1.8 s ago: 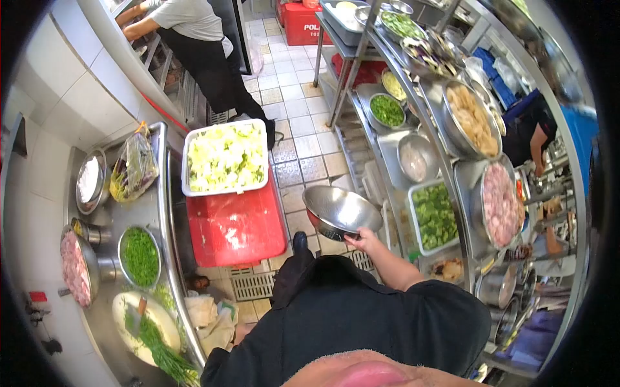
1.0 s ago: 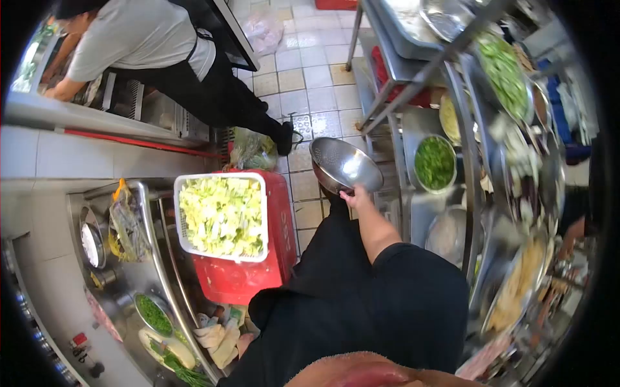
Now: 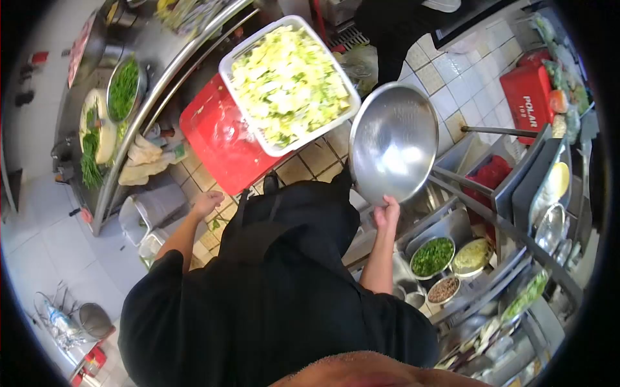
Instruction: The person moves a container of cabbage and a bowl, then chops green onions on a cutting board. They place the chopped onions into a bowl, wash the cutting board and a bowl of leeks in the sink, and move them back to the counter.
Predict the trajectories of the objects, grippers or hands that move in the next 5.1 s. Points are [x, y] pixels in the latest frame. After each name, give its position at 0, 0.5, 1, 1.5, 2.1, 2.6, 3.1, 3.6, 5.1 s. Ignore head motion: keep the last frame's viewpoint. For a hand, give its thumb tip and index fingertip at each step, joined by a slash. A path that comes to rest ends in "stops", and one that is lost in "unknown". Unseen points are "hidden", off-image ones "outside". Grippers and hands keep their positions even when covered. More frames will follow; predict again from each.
empty steel colander bowl: [392, 143] [359, 119] [325, 77] [312, 73] [243, 81] stops
white basket of chopped cabbage: [289, 85] [281, 85] [222, 137] [203, 134] stops
cleaver with wooden handle: [93, 116] [93, 116] [93, 116] [93, 116] [93, 116] [93, 116] [93, 116] [93, 116] [87, 145]
left hand: [222, 197]/[222, 197] [257, 110]/[260, 108] [204, 168]/[206, 165] [179, 178]/[184, 186] [89, 160]/[78, 146] [93, 162]/[89, 148] [90, 152]/[85, 143] [92, 153]/[84, 141] [89, 145]/[87, 141]
right hand: [384, 197]/[385, 189] [352, 185]/[362, 168] [334, 121]/[337, 116] [324, 118]/[336, 119] [85, 175]/[71, 162] [96, 149]/[90, 144] [94, 148]/[92, 142] [83, 148]/[77, 136] [83, 162]/[93, 160]

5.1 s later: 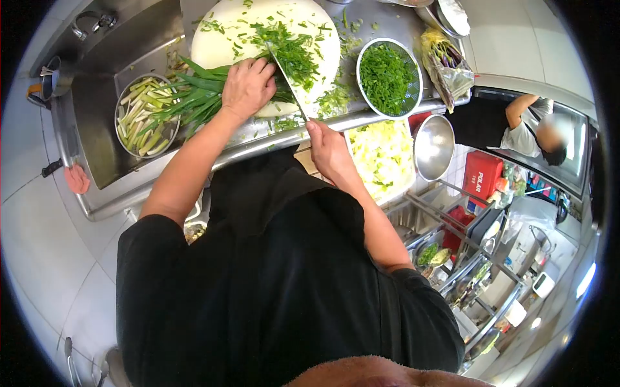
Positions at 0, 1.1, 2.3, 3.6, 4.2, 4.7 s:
bunch of green onions: [221, 89] [217, 95] [220, 96] [215, 93] [209, 94] [208, 94]
cleaver with wooden handle: [288, 82] [284, 87] [299, 81] [274, 74] [276, 84] [272, 81]
left hand: [271, 79]/[272, 68] [267, 82]/[268, 73] [262, 84]/[260, 76] [259, 82]/[258, 72] [256, 85]/[256, 74] [253, 84]/[252, 74]
right hand: [311, 122]/[309, 124] [311, 130]/[308, 133] [321, 111]/[319, 132] [298, 107]/[297, 120] [303, 123]/[300, 131] [299, 111]/[303, 127]

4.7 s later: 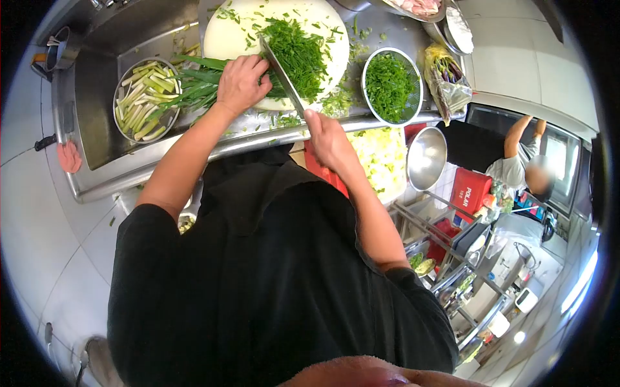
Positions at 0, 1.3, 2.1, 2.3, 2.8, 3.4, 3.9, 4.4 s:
bunch of green onions: [215, 82] [213, 81] [213, 58] [223, 59] [212, 52] stops
cleaver with wooden handle: [283, 75] [271, 57] [312, 38] [330, 39] [332, 45] [350, 69] [333, 102] [427, 111]
pile of chopped green onions: [297, 56] [297, 56] [301, 54] [306, 56] [306, 56] [310, 52] [330, 55] [398, 85]
left hand: [263, 76]/[264, 67] [259, 78]/[260, 67] [248, 54]/[244, 25] [261, 34]/[241, 1] outside [327, 77]/[296, 29] [334, 59]/[331, 39] [407, 105]/[403, 73]
right hand: [309, 107]/[309, 123] [295, 85]/[294, 105] [335, 68]/[332, 100] [346, 81]/[354, 74] [364, 94]/[363, 77] [357, 106]/[358, 108] [331, 118]/[333, 117] [407, 140]/[407, 138]

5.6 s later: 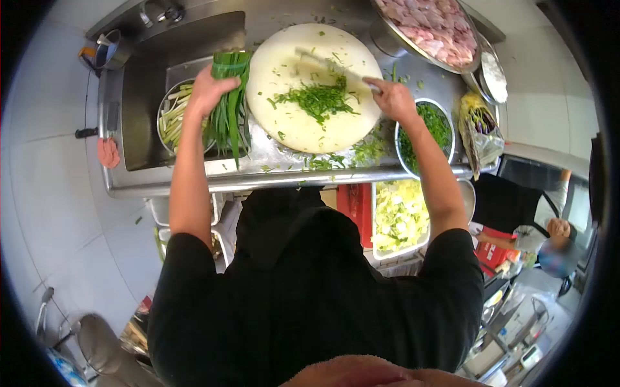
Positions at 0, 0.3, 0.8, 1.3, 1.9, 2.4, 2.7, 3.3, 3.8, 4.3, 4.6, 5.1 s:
bunch of green onions: [229, 97] [273, 58] [268, 53] [268, 53] [268, 53] [268, 53] [269, 55] [288, 98] [285, 115] [268, 82] [280, 90] [267, 118]
cleaver with wooden handle: [329, 66] [331, 95] [378, 129] [381, 157] [456, 174] [448, 152] [369, 91] [359, 78] stops
green rubber band: [231, 65] [298, 37] [299, 37] [299, 37] [299, 37] [299, 37] [294, 36] [292, 69] [296, 86] hidden hidden hidden
left hand: [236, 79]/[229, 63] [294, 53]/[286, 21] [325, 113]/[301, 85] [407, 128]/[407, 114] [431, 154]/[435, 132] [408, 104]/[410, 74] [294, 57]/[277, 33] [307, 101]/[308, 91] [299, 112]/[299, 101] [288, 78]/[282, 57] [290, 89]/[284, 76] [290, 107]/[297, 90]
right hand: [377, 95]/[365, 80] [381, 120]/[370, 109] [375, 168]/[377, 170] [376, 187]/[375, 182] [438, 201]/[438, 197] [424, 186]/[425, 183] [377, 139]/[386, 126] [290, 111]/[298, 92] [309, 90]/[312, 84] [356, 122]/[356, 119] [360, 122]/[352, 98] [328, 102]/[323, 85]

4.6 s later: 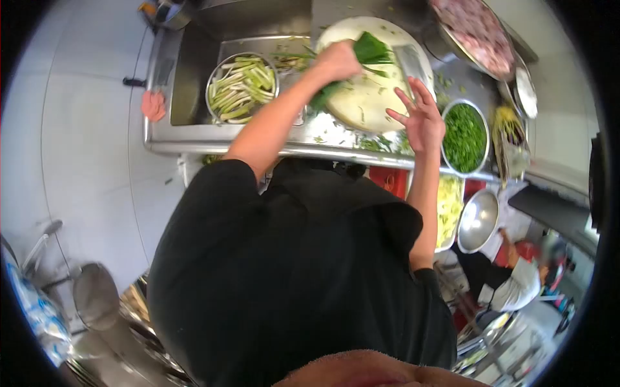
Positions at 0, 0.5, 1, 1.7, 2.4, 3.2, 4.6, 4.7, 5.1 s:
bunch of green onions: [347, 66] [347, 76] [370, 83] [354, 87] [372, 83] [418, 100] [367, 74] stops
green rubber band: hidden hidden hidden [409, 120] hidden hidden [430, 136] [427, 140] [425, 140]
single green onion leaf: hidden hidden hidden hidden [457, 213] [463, 216] [398, 97] hidden hidden
left hand: [356, 66]/[351, 55] [367, 71]/[373, 59] [374, 92]/[377, 73] [337, 94]/[350, 74] [376, 93]/[384, 69] [451, 194]/[471, 181] [387, 100]/[392, 88] [384, 101]/[393, 90] [384, 95]/[388, 55]
right hand: [419, 99]/[412, 80] [396, 76]/[393, 61] [456, 66]/[445, 61] [383, 108]/[387, 97] [450, 173]/[451, 169] [445, 228]/[444, 221] [402, 104]/[399, 95] [404, 104]/[402, 94] [397, 113]/[397, 106]

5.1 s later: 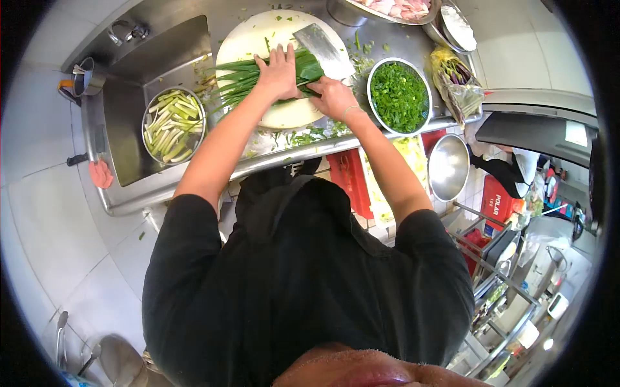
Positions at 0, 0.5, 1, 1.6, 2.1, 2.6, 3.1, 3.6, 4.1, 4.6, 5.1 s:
bunch of green onions: [269, 76] [263, 90] [262, 95] [261, 95] [267, 92] [266, 95] [261, 96] [261, 96] [262, 97] [258, 98] [256, 99]
cleaver with wooden handle: [323, 49] [323, 49] [323, 49] [323, 49] [325, 59] [331, 87] [314, 79] [311, 75] [314, 77] [316, 93] [311, 78]
green rubber band: [355, 116] [340, 91] [335, 98] [349, 94] [360, 133] [372, 181] [355, 158] [357, 153] [363, 149] [368, 175] [371, 156]
left hand: [296, 87]/[287, 46] [291, 96]/[281, 71] [303, 92]/[291, 70] [305, 90]/[303, 84] [306, 90]/[308, 81] [307, 93]/[310, 83] [308, 94]/[310, 85] [306, 92]/[307, 83] [306, 93]/[307, 83] [300, 91]/[301, 83] [300, 93]/[300, 86]
right hand: [315, 101]/[313, 93] [305, 100]/[292, 69] [297, 103]/[295, 82] [305, 102]/[298, 66] [339, 97]/[348, 87] [346, 122]/[340, 139] [329, 110]/[329, 117] [328, 106]/[328, 112] [333, 103]/[330, 114] [337, 122]/[335, 135] [334, 102]/[334, 118]

